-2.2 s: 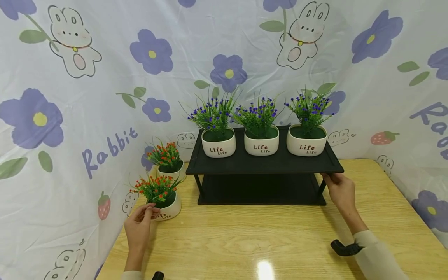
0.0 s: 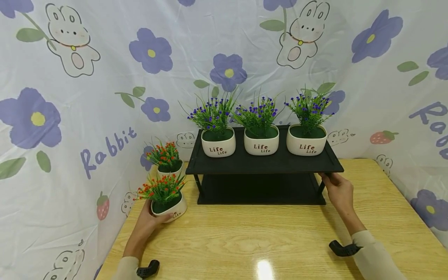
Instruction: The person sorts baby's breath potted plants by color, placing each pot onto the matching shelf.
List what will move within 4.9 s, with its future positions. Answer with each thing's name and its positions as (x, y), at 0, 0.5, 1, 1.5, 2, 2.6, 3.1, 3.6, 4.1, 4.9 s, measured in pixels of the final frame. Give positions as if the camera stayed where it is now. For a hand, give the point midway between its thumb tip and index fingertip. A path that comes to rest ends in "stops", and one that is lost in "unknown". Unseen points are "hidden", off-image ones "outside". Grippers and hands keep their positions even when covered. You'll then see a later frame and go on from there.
white pot with orange flowers: (167, 201) (171, 207) (194, 211) (223, 207) (245, 202) (262, 200) (273, 198) (279, 197) (279, 195) (281, 186)
left hand: (160, 201) (165, 207) (187, 210) (216, 205) (237, 200) (253, 197) (261, 195) (267, 193) (268, 192) (270, 178)

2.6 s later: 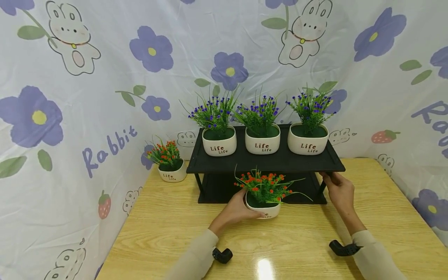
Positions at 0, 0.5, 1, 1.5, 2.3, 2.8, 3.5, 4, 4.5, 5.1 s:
white pot with orange flowers: (263, 199) (274, 198) (280, 196) (280, 195) (282, 185) (284, 180) stops
left hand: (254, 196) (262, 194) (267, 192) (269, 191) (271, 178) (270, 169) (277, 168) (276, 169) (275, 169) (253, 166)

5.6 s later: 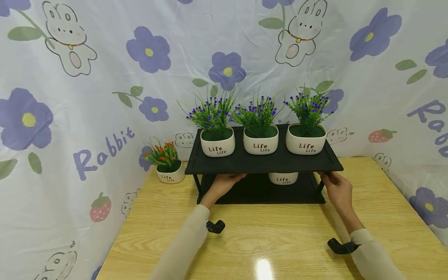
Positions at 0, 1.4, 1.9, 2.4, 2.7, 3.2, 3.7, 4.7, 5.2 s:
white pot with orange flowers: (169, 165) (169, 165) (169, 165) (169, 166) (168, 166) (171, 168) (171, 170) (170, 172) (169, 177)
left hand: (237, 170) (172, 175) (154, 171) (154, 170) (159, 168) (163, 171) (164, 173) (165, 174) (163, 178)

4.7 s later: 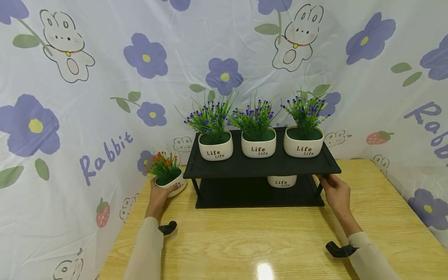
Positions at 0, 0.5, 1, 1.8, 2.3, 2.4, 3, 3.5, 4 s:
white pot with orange flowers: (169, 177) (167, 181) (165, 188) (171, 199) (184, 206) (188, 207) (218, 209) (229, 206) (228, 199)
left hand: (163, 178) (162, 182) (161, 187) (167, 199) (179, 205) (183, 205) (212, 208) (224, 207) (221, 198)

